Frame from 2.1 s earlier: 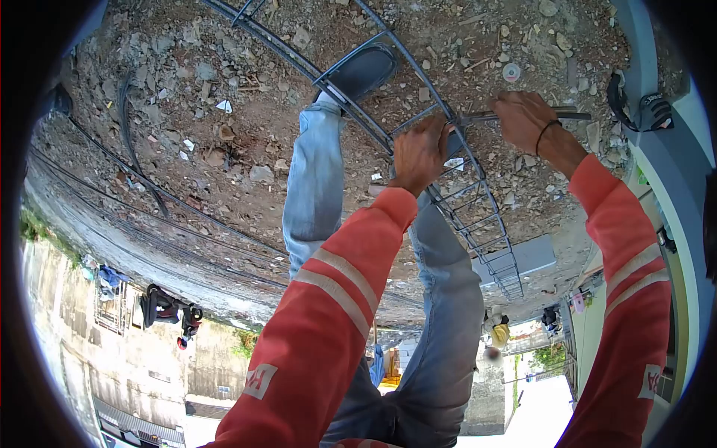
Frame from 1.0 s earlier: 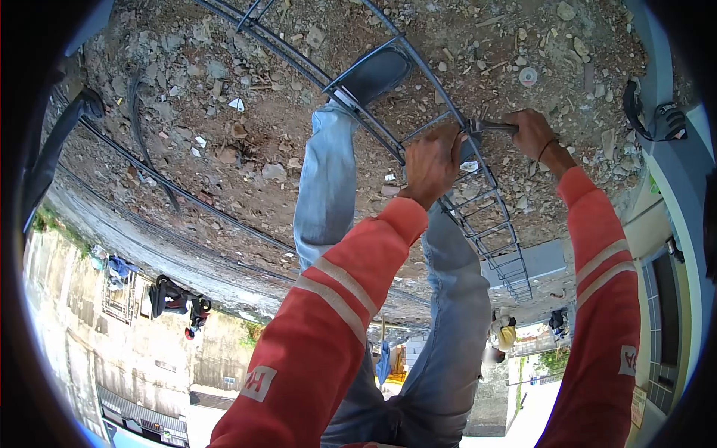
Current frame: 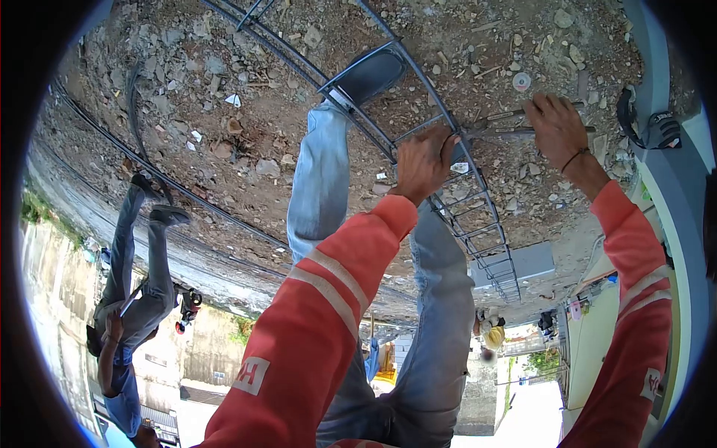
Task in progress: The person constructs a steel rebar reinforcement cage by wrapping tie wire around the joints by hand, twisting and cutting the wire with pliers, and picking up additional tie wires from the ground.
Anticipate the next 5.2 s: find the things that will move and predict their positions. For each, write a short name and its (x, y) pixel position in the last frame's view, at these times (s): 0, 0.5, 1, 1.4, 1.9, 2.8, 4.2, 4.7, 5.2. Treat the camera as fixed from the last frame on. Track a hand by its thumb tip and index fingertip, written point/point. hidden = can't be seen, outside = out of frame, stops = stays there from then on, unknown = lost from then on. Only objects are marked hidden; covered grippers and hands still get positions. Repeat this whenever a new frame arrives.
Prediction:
long-handled steel pliers: (518, 123) (508, 136) (520, 132) (518, 137) (520, 150) (504, 205) (371, 197) stops
short piece of tie wire: hidden hidden hidden hidden hidden hidden (371, 206) (376, 186) (385, 166)
left hand: (457, 137)/(448, 139) (457, 142)/(449, 144) (458, 137)/(450, 130) (453, 138)/(450, 136) (447, 140)/(447, 135) (428, 167)/(433, 118) (383, 191)/(382, 192) (373, 193)/(379, 181) (389, 165)/(395, 162)
right hand: (543, 120)/(527, 100) (536, 147)/(539, 136) (553, 149)/(557, 121) (550, 155)/(557, 142) (547, 200)/(553, 200) (524, 278)/(496, 262) (353, 226)/(372, 225) (379, 188)/(372, 181) (381, 169)/(379, 161)

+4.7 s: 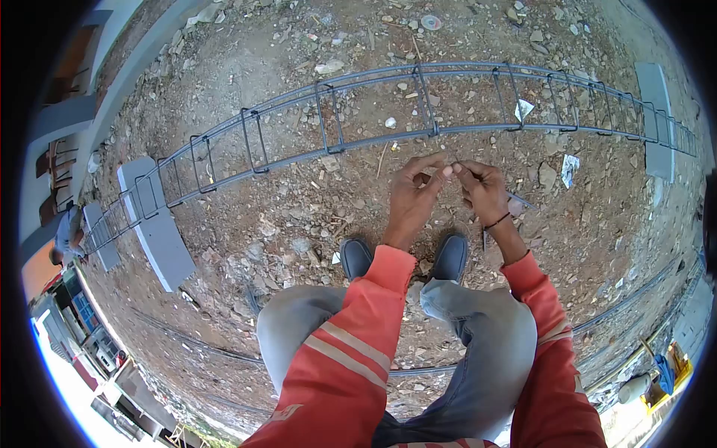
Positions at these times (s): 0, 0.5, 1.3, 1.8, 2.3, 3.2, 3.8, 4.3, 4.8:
short piece of tie wire: (451, 167) (452, 157) (486, 162) (439, 160) (434, 136) (440, 137) (434, 138) (442, 123) (443, 135)
left hand: (449, 169)/(446, 160) (449, 152)/(452, 146) (473, 155)/(476, 155) (439, 155)/(429, 155) (435, 124)/(425, 117) (435, 130)/(428, 128) (424, 114)/(417, 117) (441, 130)/(432, 127) (440, 133)/(428, 124)
right hand: (456, 166)/(451, 172) (455, 165)/(448, 164) (494, 170)/(494, 163) (443, 165)/(439, 169) (432, 141)/(429, 144) (455, 136)/(460, 134) (440, 166)/(438, 162) (450, 110)/(453, 104) (454, 147)/(450, 129)

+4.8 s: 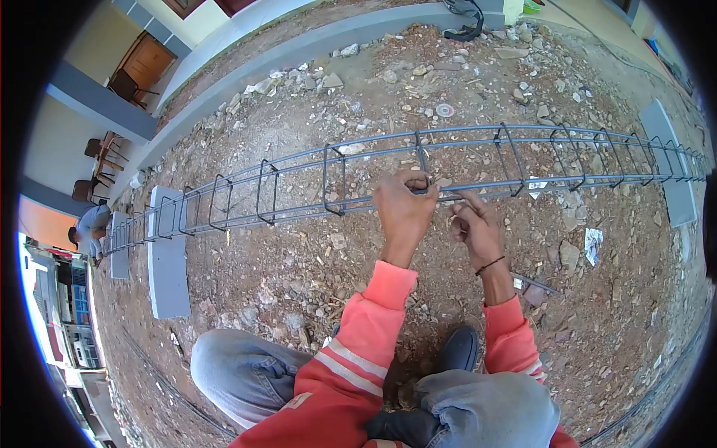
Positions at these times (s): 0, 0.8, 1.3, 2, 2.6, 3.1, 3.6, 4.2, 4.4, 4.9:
long-handled steel pliers: (520, 281) (520, 281) (520, 281) (520, 281) (520, 281) (520, 281) (509, 300) (529, 292) (521, 210) (500, 183)
short piece of tie wire: (440, 195) (437, 197) (437, 198) (441, 186) (425, 200) (429, 198) (443, 190) stops
left hand: (435, 189)/(424, 182) (434, 192)/(432, 186) (430, 196)/(429, 189) (439, 196)/(427, 181) (400, 211)/(395, 198) (417, 204)/(417, 203) (436, 166)/(425, 172) (437, 171)/(434, 178) (442, 173)/(439, 177) (451, 165)/(449, 163)
right hand: (454, 209)/(451, 192) (443, 209)/(443, 202) (442, 211)/(443, 206) (443, 188)/(452, 183) (432, 192)/(454, 198) (489, 264)/(510, 251) (493, 294)/(511, 286) (510, 294)/(504, 272) (510, 226)/(486, 193) (484, 193)/(458, 187)

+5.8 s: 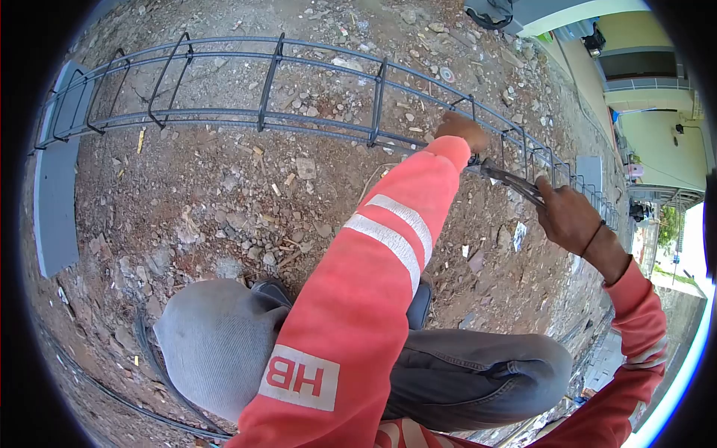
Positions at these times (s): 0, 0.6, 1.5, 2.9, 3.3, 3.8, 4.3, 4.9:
long-handled steel pliers: (521, 187) (532, 183) (518, 148) (478, 229) (453, 208) (473, 219) (464, 216) (469, 228)
short piece of tie wire: (475, 162) (480, 164) (467, 163) (449, 159) (432, 158) (449, 161) (443, 160) (452, 161)
left hand: (472, 140)/(449, 123) (473, 140)/(446, 121) (469, 131)/(456, 132) (465, 129)/(447, 137) (462, 142)/(452, 147) (459, 136)/(447, 139) stops
right hand: (543, 216)/(543, 191) (553, 200)/(550, 182) (545, 142)/(538, 133) (459, 256)/(440, 237) (435, 218)/(438, 227) (451, 255)/(431, 235) (448, 233)/(448, 233) (445, 247)/(431, 240)

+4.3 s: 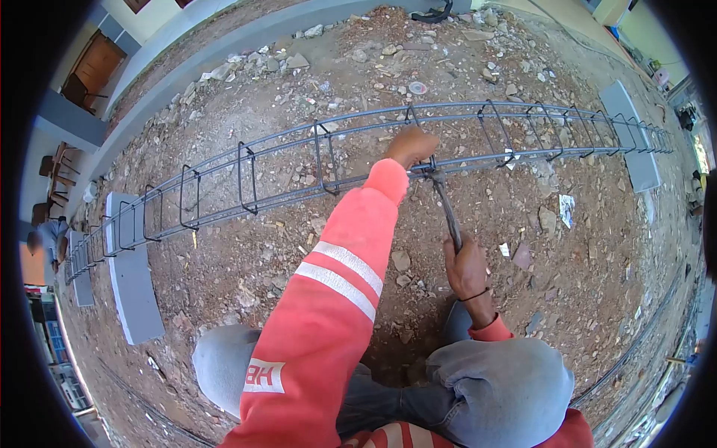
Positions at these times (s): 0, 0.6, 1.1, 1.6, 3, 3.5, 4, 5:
long-handled steel pliers: (450, 218) (438, 230) (435, 224) (442, 230) (544, 417) outside (572, 441) (698, 256)
left hand: (430, 146)/(421, 150) (427, 143)/(422, 151) (427, 145)/(420, 152) (428, 145)/(423, 153) (261, 336)/(248, 314) (125, 388)/(174, 431) unknown
right hand: (449, 240)/(454, 240) (430, 256)/(424, 254) (419, 251)/(420, 265) (459, 240)/(433, 243) (582, 421)/(573, 422) unknown

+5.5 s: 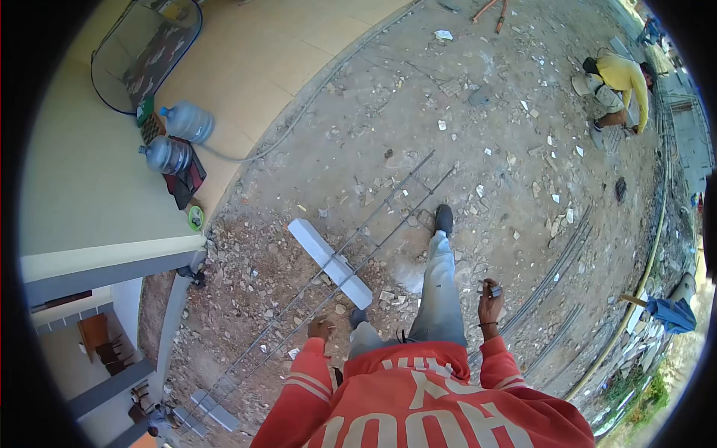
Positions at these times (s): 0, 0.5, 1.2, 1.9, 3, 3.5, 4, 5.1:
long-handled steel pliers: (493, 291) (429, 215) (417, 209) (417, 209) hidden hidden hidden hidden
bunch of long thin tie wires: hidden hidden (407, 59) (407, 59) (486, 164) (477, 203) (434, 269) (351, 427)
left hand: (327, 319)/(327, 313) (416, 333)/(412, 329) (459, 276)/(456, 279) (474, 216)/(473, 222) (459, 156)/(459, 152) (469, 249)/(469, 238) (427, 364)/(425, 353) outside
right hand: (485, 282)/(485, 282) (419, 201)/(418, 195) (445, 110)/(449, 100) (440, 87)/(441, 83) (538, 160)/(533, 166) (540, 203)/(528, 201) (458, 304)/(457, 301) outside

